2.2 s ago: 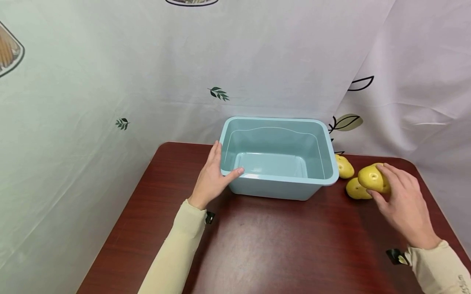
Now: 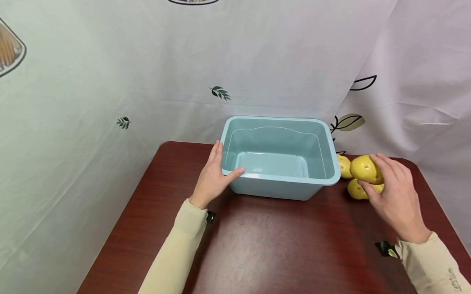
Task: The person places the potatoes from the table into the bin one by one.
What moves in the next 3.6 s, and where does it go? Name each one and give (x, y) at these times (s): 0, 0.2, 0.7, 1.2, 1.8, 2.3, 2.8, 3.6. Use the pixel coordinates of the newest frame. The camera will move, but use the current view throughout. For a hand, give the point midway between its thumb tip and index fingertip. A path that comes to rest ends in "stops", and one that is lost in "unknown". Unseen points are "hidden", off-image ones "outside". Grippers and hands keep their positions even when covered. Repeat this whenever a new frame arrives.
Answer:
yellow potato: (365, 169) (364, 168) (363, 166) (359, 164) (352, 161) (347, 159) (341, 157) (325, 154)
right hand: (367, 171) (366, 170) (364, 168) (360, 167) (352, 163) (347, 161) (342, 158) (324, 156)

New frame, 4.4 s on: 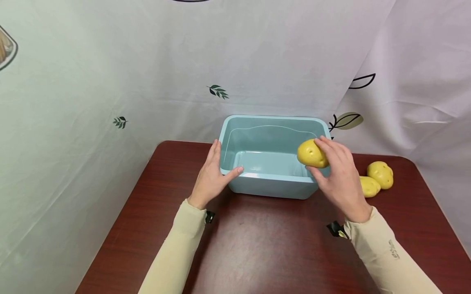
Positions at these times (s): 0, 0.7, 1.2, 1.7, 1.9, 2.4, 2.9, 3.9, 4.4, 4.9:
yellow potato: (313, 153) (306, 154) (303, 155) (303, 156) (303, 159) (304, 175) stops
right hand: (311, 155) (303, 155) (300, 156) (301, 156) (301, 156) (307, 155) (317, 155) (334, 155) (341, 157) (346, 161)

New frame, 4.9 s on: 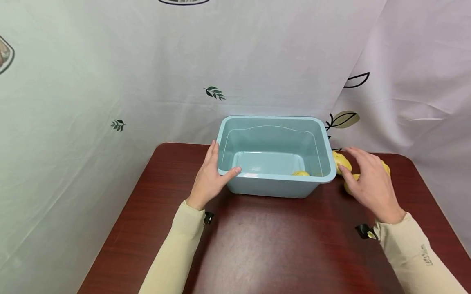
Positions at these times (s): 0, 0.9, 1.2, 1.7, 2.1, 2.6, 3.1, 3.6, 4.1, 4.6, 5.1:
right hand: (342, 159) (350, 166) (351, 169) (351, 173) (350, 176) (350, 179) (351, 184) (353, 187) stops

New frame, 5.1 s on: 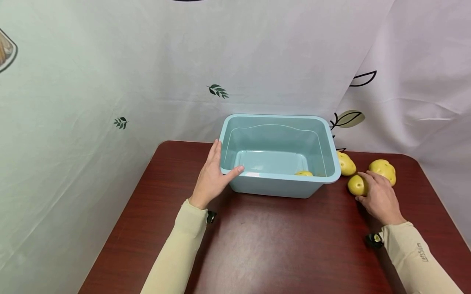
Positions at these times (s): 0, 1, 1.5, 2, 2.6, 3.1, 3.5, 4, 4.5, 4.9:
yellow potato: (359, 185) (359, 185) (360, 185) (361, 184) (362, 182) (361, 179) (361, 178) (362, 176) (361, 173) (361, 172)
right hand: (360, 188) (363, 187) (364, 187) (365, 186) (366, 184) (365, 181) (365, 180) (366, 178) stops

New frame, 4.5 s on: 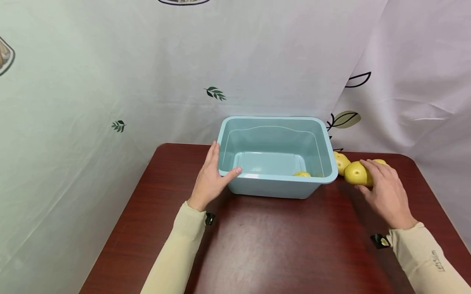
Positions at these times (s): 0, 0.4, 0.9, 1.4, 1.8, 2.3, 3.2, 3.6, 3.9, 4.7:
yellow potato: (358, 173) (357, 172) (358, 171) (358, 168) (357, 167) (357, 165) (355, 163) (354, 161) (354, 160) (348, 156)
right hand: (361, 175) (360, 175) (360, 173) (361, 171) (360, 169) (360, 168) (358, 165) (358, 163) (357, 162) (351, 157)

